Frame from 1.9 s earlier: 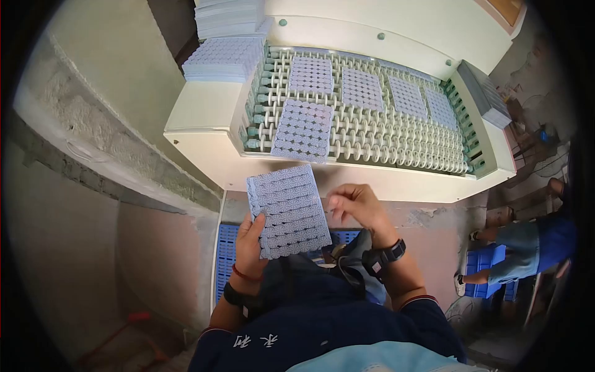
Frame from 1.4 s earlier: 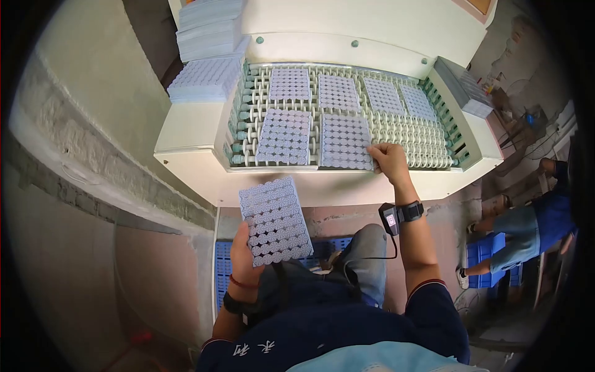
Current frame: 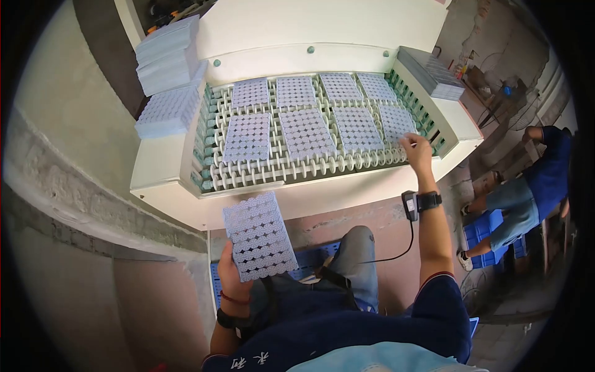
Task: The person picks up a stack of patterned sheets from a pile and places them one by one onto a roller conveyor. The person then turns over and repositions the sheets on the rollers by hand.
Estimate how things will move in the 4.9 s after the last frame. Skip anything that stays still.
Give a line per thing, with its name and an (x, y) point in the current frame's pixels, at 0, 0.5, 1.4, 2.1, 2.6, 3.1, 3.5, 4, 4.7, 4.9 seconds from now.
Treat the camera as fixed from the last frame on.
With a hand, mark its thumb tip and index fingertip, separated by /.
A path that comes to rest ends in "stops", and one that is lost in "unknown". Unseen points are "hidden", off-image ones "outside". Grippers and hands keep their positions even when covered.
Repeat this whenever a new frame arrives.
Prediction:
stack of blue patterned sheets: (259, 236) (267, 227) (271, 198) hidden hidden hidden hidden hidden hidden hidden
thick stack of blue patterned sheets: (168, 109) (168, 109) (168, 109) (168, 109) (168, 109) (165, 108) (166, 113) (164, 115) (162, 122) (160, 120)
blue patterned sheet: (398, 123) (388, 86) stops
blue patterned sheet: hidden hidden hidden (252, 171) (247, 156) (257, 136) stops
blue patterned sheet: hidden hidden hidden (312, 161) (308, 152) (322, 129) stops
blue patterned sheet: hidden hidden hidden (368, 151) (377, 127) stops
left hand: (228, 242)/(244, 230) (238, 236)/(255, 223) (242, 216)/(252, 208) (234, 185)/(215, 177) (265, 186)/(253, 163) (187, 112)/(176, 103) (169, 131)/(157, 113) (155, 126)/(155, 129) (156, 133)/(154, 143) (151, 129)/(152, 137)
right hand: (402, 140)/(407, 135) (299, 240)/(298, 242) (320, 207)/(318, 211) (397, 165)/(399, 168) (317, 183)/(325, 167) (335, 199)/(341, 190) (360, 211)/(364, 206) (359, 215)/(363, 211) (360, 219)/(363, 217) (364, 219)/(368, 217)

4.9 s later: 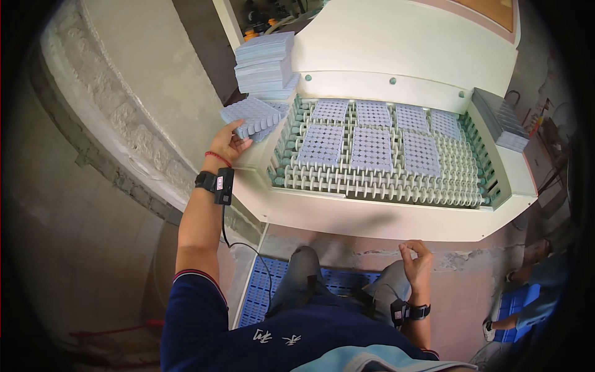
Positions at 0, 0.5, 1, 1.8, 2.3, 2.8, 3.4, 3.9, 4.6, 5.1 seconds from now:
thick stack of blue patterned sheets: (250, 115) (265, 144) (341, 231) (337, 219) (329, 224) (324, 223) (316, 232) (299, 233) (294, 239) (305, 219)
blue patterned sheet: (421, 154) (421, 154) (421, 154) (421, 154) (421, 154) (409, 115) (404, 112) stops
blue patterned sheet: hidden hidden hidden (437, 158) (451, 136) (433, 117) stops
blue patterned sheet: hidden hidden hidden hidden hidden hidden hidden hidden (310, 159) (320, 149)
left hand: (242, 121)/(241, 127) (244, 161)/(254, 153) (319, 251)/(327, 235) (318, 229)/(327, 213) (306, 234)/(317, 217) (302, 235)/(309, 217) (293, 242)/(300, 225) (281, 249)/(285, 231) (269, 249)/(279, 233) (285, 231)/(288, 216)
right hand: (404, 247)/(407, 246) (398, 243)/(397, 244) (354, 253)/(352, 240) (460, 188)/(456, 193) (448, 161)/(456, 158) (418, 144)/(421, 135) (421, 149)/(427, 140) (330, 253)/(331, 255) (338, 183)/(337, 188) (335, 229)/(335, 232)

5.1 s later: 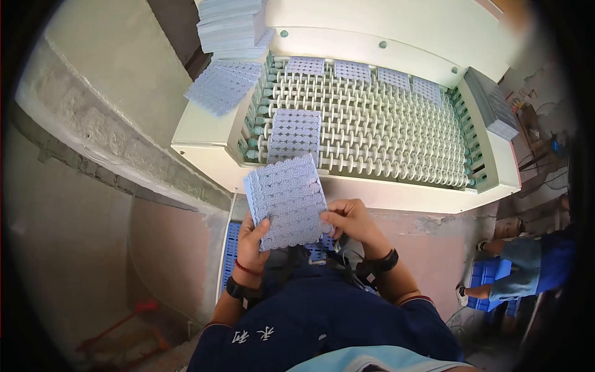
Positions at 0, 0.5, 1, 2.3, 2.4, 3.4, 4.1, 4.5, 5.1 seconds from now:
thick stack of blue patterned sheets: (287, 203) (292, 213) (326, 199) (306, 206) (304, 207) (270, 217) (281, 202) (278, 206) (295, 207)
blue patterned sheet: hidden (356, 141) (355, 78) stops
blue patterned sheet: hidden hidden (400, 144) (398, 85) stops
blue patterned sheet: hidden hidden hidden (448, 142) (436, 98) stops
blue patterned sheet: hidden hidden hidden hidden hidden (294, 152) (300, 127) stops
blue patterned sheet: hidden hidden hidden hidden hidden hidden (322, 167) (373, 135) (373, 135)
blue patterned sheet: hidden hidden hidden hidden hidden hidden hidden (410, 154) (426, 141)
left hand: (267, 221)/(267, 201) (271, 231)/(270, 209) (301, 209)/(309, 188) (274, 206)/(291, 195) (273, 211)/(288, 200) (239, 220)/(255, 207) (265, 206)/(269, 192) (261, 212)/(266, 199) (268, 208)/(282, 197)
right hand: (322, 215)/(322, 217) (368, 172)/(379, 164) (422, 161)/(419, 166) (460, 154)/(463, 156) (449, 155)/(453, 155) (321, 163)/(319, 168) (351, 176)/(351, 181) (427, 165)/(429, 168) (412, 179)/(413, 176)

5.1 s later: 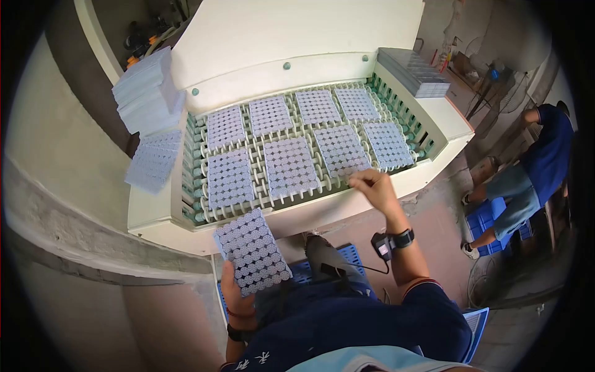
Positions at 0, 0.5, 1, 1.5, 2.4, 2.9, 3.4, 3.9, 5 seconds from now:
thick stack of blue patterned sheets: (252, 252) (250, 255) (257, 255) (260, 257) (257, 256) (244, 259) (238, 269) (254, 243) (259, 236)
blue patterned sheet: hidden hidden hidden hidden hidden (278, 199) (220, 197) (225, 180) (225, 180)
blue patterned sheet: hidden hidden hidden hidden hidden hidden (231, 193) (277, 167) (277, 167)
left hand: (227, 261)/(237, 247) (224, 265)/(235, 252) (229, 266)/(242, 251) (240, 268)/(256, 256) (245, 265)/(252, 252) (221, 270)/(228, 256) (215, 283)/(219, 267) (238, 259)/(236, 242) (254, 255)/(242, 238)
right hand: (352, 182)/(353, 178) (281, 252)/(282, 254) (287, 249)/(291, 252) (287, 252)/(290, 256) (288, 250)/(289, 253) (321, 198)/(322, 206) (259, 189)/(262, 193) (300, 216)/(301, 216) (295, 243)/(301, 231)

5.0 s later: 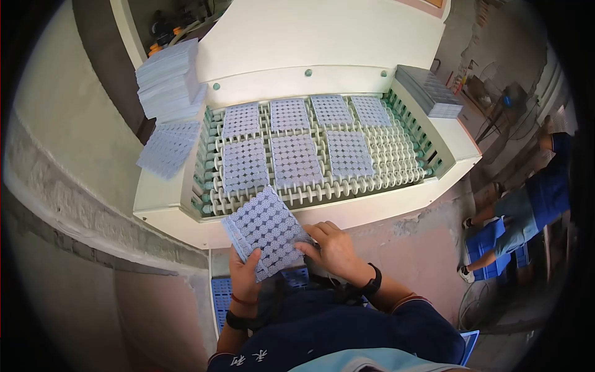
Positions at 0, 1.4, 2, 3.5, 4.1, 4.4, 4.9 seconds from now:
thick stack of blue patterned sheets: (267, 232) (264, 246) (251, 254) (249, 248) (259, 249) (264, 250) (264, 249)
blue patterned sheet: hidden hidden (295, 202) (243, 169) stops
blue patterned sheet: hidden hidden hidden (350, 168) (350, 151) stops
blue patterned sheet: hidden hidden hidden hidden (290, 232) (389, 151) (397, 145)
left hand: (259, 252)/(249, 233) (253, 260)/(248, 244) (229, 275)/(236, 250) (237, 262)/(235, 246) (255, 263)/(252, 243) stops
right hand: (302, 243)/(308, 232) (302, 251)/(302, 256) (337, 214)/(334, 220) (376, 172)/(380, 173) (316, 235)/(314, 240) (411, 163)/(408, 166) (348, 205)/(349, 199)

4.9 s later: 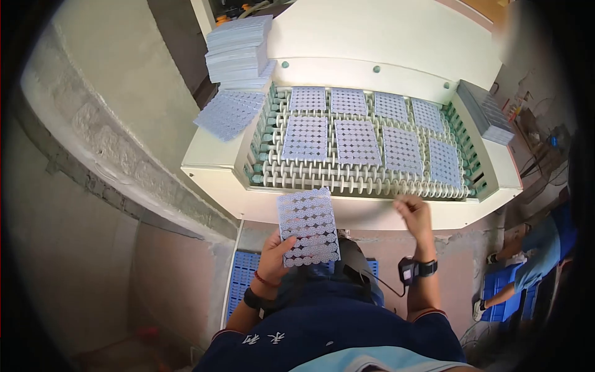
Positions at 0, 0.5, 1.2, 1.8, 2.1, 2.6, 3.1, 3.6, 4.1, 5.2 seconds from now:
thin stack of blue patterned sheets: (230, 113) (230, 113) (230, 113) (230, 113) (230, 113) (230, 113) (230, 113) (230, 113) (233, 106) (220, 149)
blue patterned sheet: hidden (346, 206) (380, 214) (365, 207) (353, 205) (353, 194) (376, 178) (419, 176) (417, 164) (417, 164)
blue patterned sheet: hidden hidden (233, 109) (333, 206) (341, 204) (328, 192) (306, 170) (311, 163) (313, 152) (313, 152)
blue patterned sheet: hidden hidden hidden hidden hidden (352, 197) (379, 181) (378, 164) stops
left hand: (294, 238)/(300, 224) (247, 201)/(240, 183) (222, 123)/(222, 125) (309, 213)/(310, 211) (316, 211)/(315, 209) (313, 201)/(309, 195) (288, 178)/(282, 172) (306, 178)/(297, 162) (271, 113)/(259, 90) (225, 184)/(230, 152)
right hand: (395, 204)/(397, 199) (367, 229)/(365, 234) (387, 236)/(384, 243) (375, 228)/(371, 232) (364, 227)/(361, 232) (366, 213)/(363, 212) (386, 194)/(385, 198) (432, 194)/(434, 193) (420, 216)/(417, 219) (339, 205)/(340, 205)

